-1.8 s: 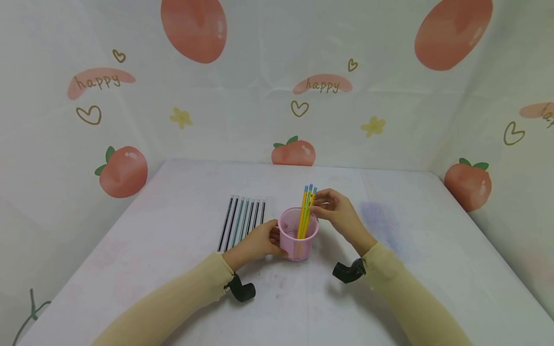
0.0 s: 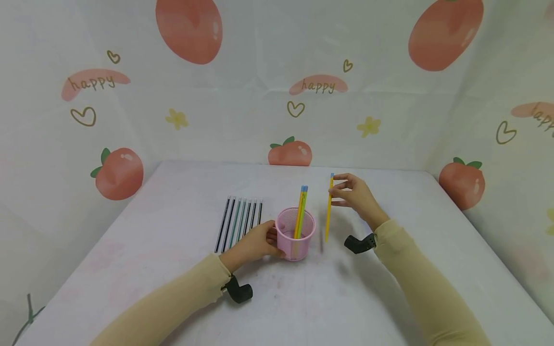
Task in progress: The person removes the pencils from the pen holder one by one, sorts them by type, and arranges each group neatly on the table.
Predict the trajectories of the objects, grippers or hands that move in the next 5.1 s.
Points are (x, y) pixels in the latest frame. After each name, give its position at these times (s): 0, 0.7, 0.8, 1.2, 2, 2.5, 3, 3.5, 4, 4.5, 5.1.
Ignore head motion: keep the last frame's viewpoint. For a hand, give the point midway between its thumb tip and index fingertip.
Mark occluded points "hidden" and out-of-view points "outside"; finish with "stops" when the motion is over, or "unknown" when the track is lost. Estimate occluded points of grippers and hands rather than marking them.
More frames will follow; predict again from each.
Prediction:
yellow pencil with blue eraser: (329, 208) (328, 227) stops
right hand: (330, 186) (325, 206) (325, 207) (324, 209) (322, 209) (324, 201) (319, 183) (305, 188) (296, 194) (296, 194) (300, 192)

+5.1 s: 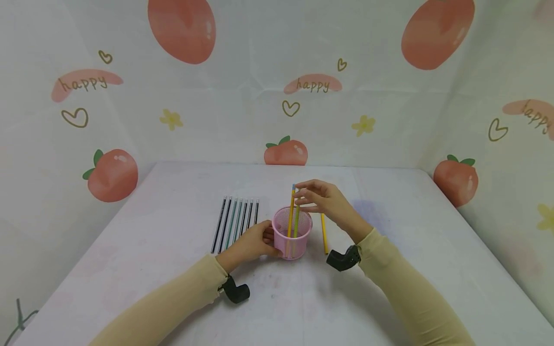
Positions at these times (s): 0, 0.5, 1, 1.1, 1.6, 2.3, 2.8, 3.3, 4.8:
yellow pencil with blue eraser: (291, 217) (291, 217) (291, 217) (291, 217) (290, 219) (292, 215) (291, 215) (293, 211) (338, 201)
green pencil with purple eraser: (297, 217) (297, 216) (297, 216) (297, 216) (281, 217) stops
right hand: (296, 191) (305, 185) (301, 189) (300, 190) (285, 197) (305, 187) (294, 199) (293, 197) (338, 177)

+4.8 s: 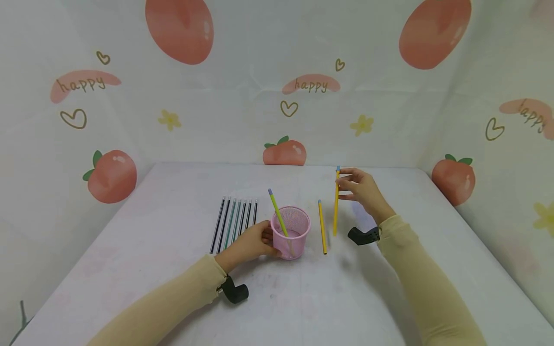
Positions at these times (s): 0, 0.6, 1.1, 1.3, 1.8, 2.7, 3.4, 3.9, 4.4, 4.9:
yellow pencil with blue eraser: (336, 201) (332, 221) (331, 224) (331, 225) (330, 226) (334, 222) stops
right hand: (336, 176) (329, 201) (326, 205) (325, 205) (325, 205) (326, 200) (297, 177) (275, 197) (271, 204) (270, 206)

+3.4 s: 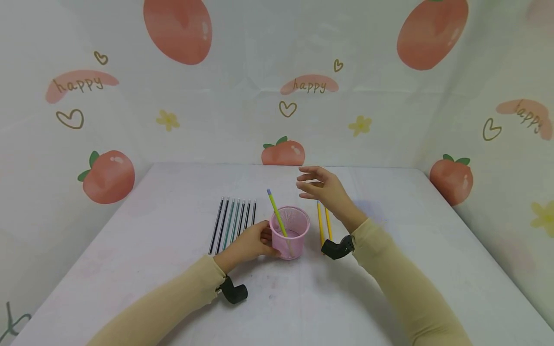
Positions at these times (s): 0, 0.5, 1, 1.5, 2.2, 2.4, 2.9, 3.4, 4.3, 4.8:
green pencil with purple eraser: (279, 217) (279, 217) (279, 218) (279, 218) (313, 181) (334, 175) (343, 200) (340, 221) (338, 226) (337, 226)
right hand: (296, 178) (274, 197) (270, 205) (269, 207) (315, 160) (338, 152) (344, 176) (337, 202) (332, 208) (331, 209)

